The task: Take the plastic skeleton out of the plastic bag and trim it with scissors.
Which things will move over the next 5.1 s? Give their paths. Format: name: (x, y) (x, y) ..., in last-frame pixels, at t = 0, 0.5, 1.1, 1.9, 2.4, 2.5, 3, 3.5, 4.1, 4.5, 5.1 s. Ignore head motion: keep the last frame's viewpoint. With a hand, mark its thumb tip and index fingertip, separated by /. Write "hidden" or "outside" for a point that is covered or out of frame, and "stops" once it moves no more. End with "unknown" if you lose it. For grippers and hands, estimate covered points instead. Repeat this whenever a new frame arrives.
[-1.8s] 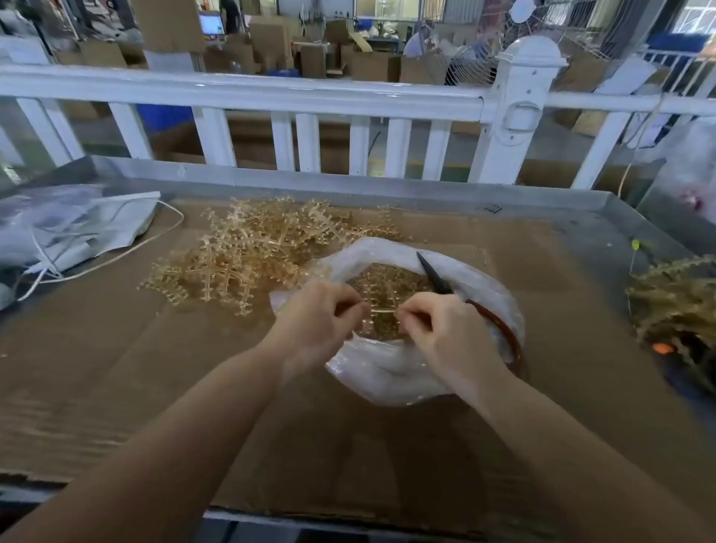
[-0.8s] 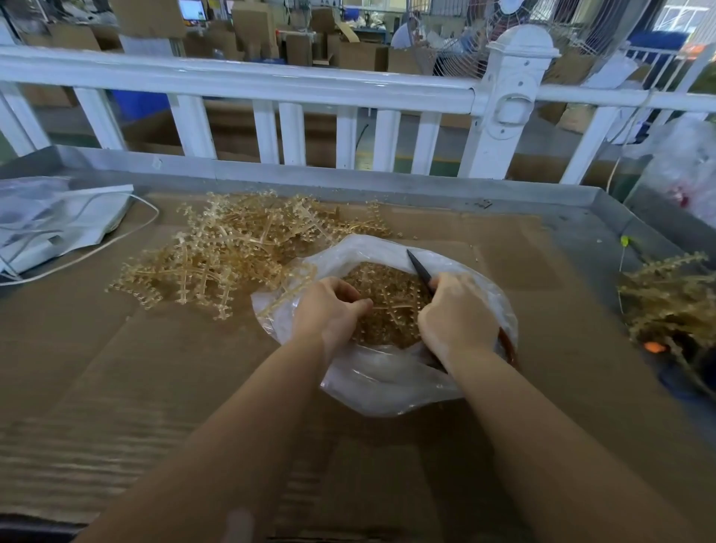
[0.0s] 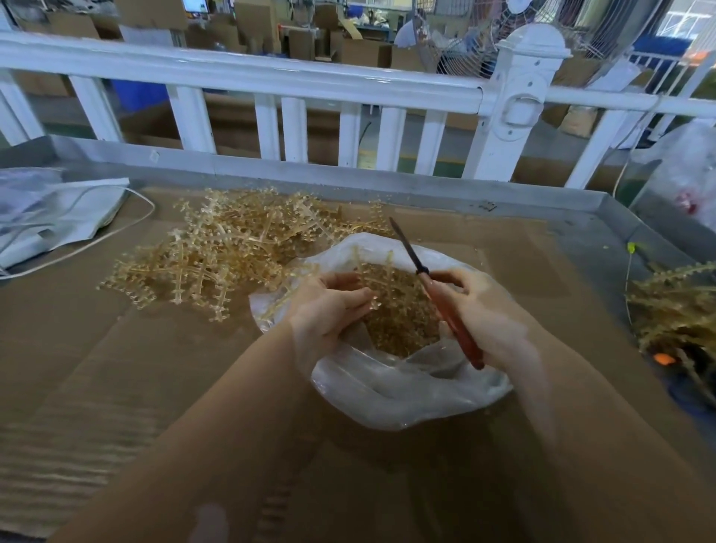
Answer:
red-handled scissors: (432, 289) (419, 291) (418, 295) (403, 310) (402, 311) (403, 312) (402, 315) (414, 320) (417, 319) (414, 316) (412, 316)
gold plastic branch skeleton: (384, 282) (381, 264) (379, 258) (377, 260) (375, 260) (376, 260) (375, 261) (365, 250) (368, 252) stops
left hand: (370, 296)/(364, 278) (365, 280)/(357, 270) (370, 289)/(364, 263) (363, 278)/(358, 267) (363, 275)/(369, 259) (363, 275)/(368, 258) (363, 277)/(358, 271) (355, 269)/(345, 262) (359, 273)/(348, 265) (360, 274)/(350, 267) (359, 275)/(353, 270)
right hand: (418, 282)/(418, 279) (391, 288)/(403, 280) (392, 300)/(407, 289) (388, 318)/(398, 297) (390, 318)/(400, 303) (389, 318)/(399, 302) (389, 320)/(397, 302) (404, 329)/(413, 318) (407, 330)/(418, 318) (406, 321)/(415, 309) (403, 323)/(412, 311)

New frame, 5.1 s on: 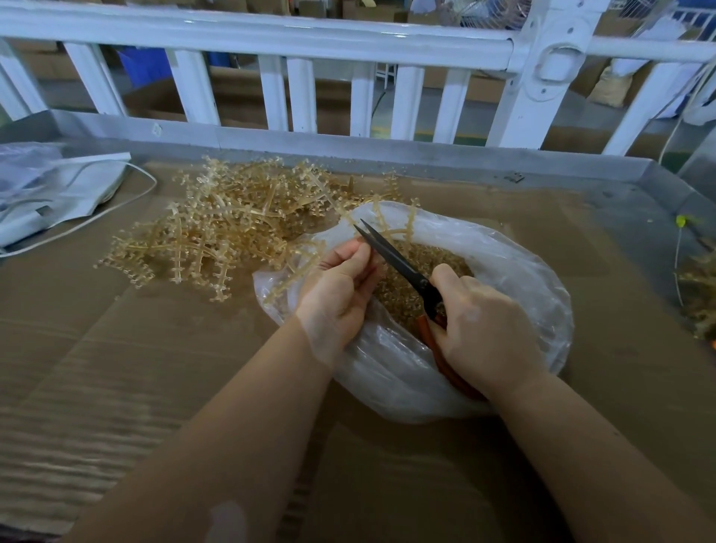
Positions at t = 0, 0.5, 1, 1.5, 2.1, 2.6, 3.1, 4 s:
gold plastic branch skeleton: (379, 230) (377, 230) (380, 231) (385, 233) (386, 235) (387, 235) (389, 235) (394, 238)
left hand: (372, 251)/(365, 245) (369, 251)/(365, 247) (372, 253)/(371, 246) (372, 253)/(375, 245) (374, 254)/(383, 247) (375, 257)/(384, 249) (375, 259)/(386, 250) (373, 244)/(374, 245)
right hand: (421, 304)/(431, 290) (425, 305)/(434, 294) (413, 305)/(429, 293) (401, 303)/(427, 287) (396, 297)/(421, 277) (393, 293)/(417, 280) (404, 292)/(421, 287) (408, 303)/(426, 291)

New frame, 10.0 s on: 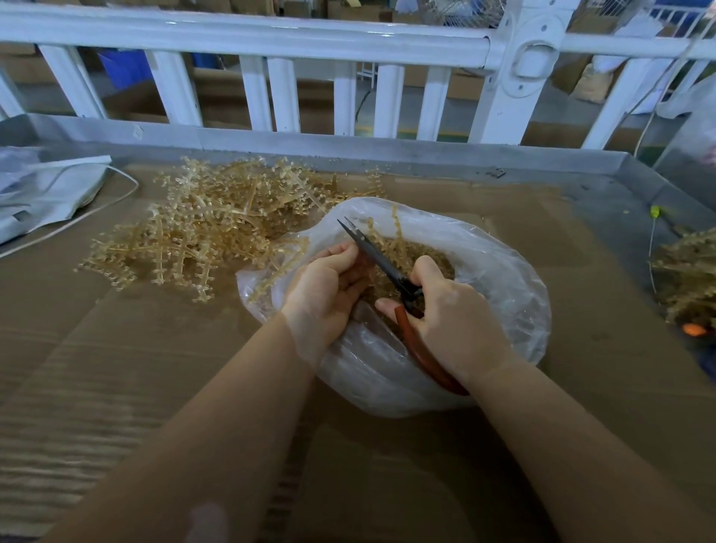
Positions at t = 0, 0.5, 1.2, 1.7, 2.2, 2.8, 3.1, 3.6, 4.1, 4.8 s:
red-handled scissors: (407, 292) (407, 291) (408, 291) (410, 292) (408, 291) (409, 288) (409, 289) (417, 287) (429, 280) (414, 248)
gold plastic branch skeleton: (379, 238) (379, 239) (381, 240) (381, 241) (383, 241) (384, 241) (384, 240) (387, 242) (397, 247) (392, 255)
left hand: (361, 248)/(367, 245) (364, 253)/(363, 252) (359, 245)/(355, 249) (360, 248)/(363, 245) (365, 252)/(360, 250) (366, 251)/(364, 251) (366, 254)/(365, 252) (359, 250)/(358, 250) (384, 273)/(364, 243) (393, 271)/(378, 243)
right hand: (375, 297)/(410, 290) (377, 296)/(411, 289) (376, 296)/(412, 289) (378, 294)/(411, 285) (375, 298)/(409, 284) (376, 293)/(410, 285) (375, 293)/(410, 285) (381, 287)/(416, 281) (401, 281)/(421, 269) (394, 255)/(398, 229)

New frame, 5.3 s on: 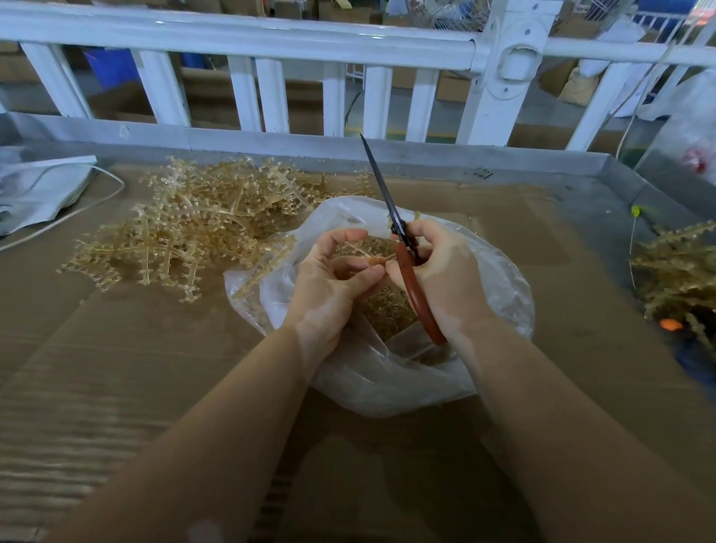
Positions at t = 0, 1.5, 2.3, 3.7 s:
red-handled scissors: (403, 240) (411, 266) (425, 291) (431, 272)
gold plastic branch skeleton: (378, 256) (377, 273) (353, 256) (373, 267)
left hand: (383, 275)/(368, 235) (370, 265)/(377, 264) (364, 265)/(374, 259) (373, 234)/(372, 240)
right hand: (385, 252)/(388, 232) (380, 273)/(398, 258) (398, 306)/(407, 292) (412, 283)/(417, 255)

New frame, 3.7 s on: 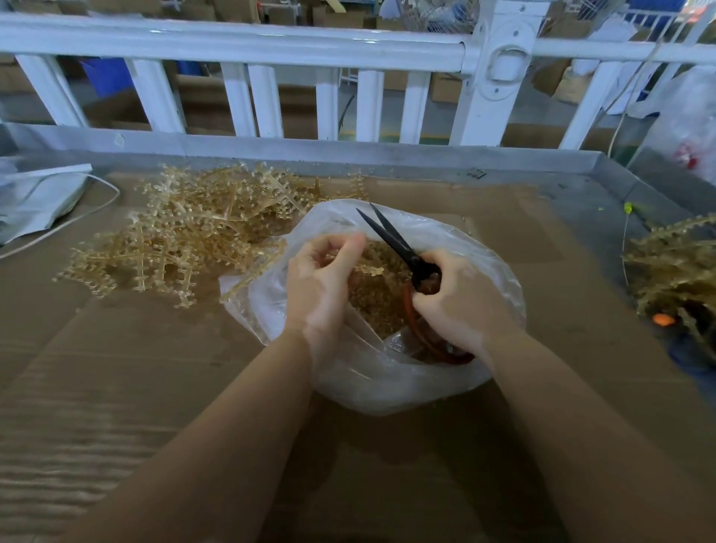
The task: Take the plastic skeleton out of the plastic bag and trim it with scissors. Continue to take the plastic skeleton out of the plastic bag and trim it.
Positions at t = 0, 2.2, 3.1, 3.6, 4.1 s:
red-handled scissors: (420, 272) (406, 299) stops
gold plastic branch skeleton: (365, 269) (476, 244) (505, 265) stops
gold plastic branch skeleton: (254, 271) (271, 249) (385, 248) (386, 248) (383, 238)
left hand: (365, 236)/(364, 242) (268, 259)/(269, 222) (388, 283)/(397, 278) (387, 293)/(392, 286) (376, 251)/(370, 244)
right hand: (406, 283)/(410, 256) (476, 261)/(469, 259) (403, 243)/(391, 244) (397, 265)/(389, 257) (399, 263)/(387, 260)

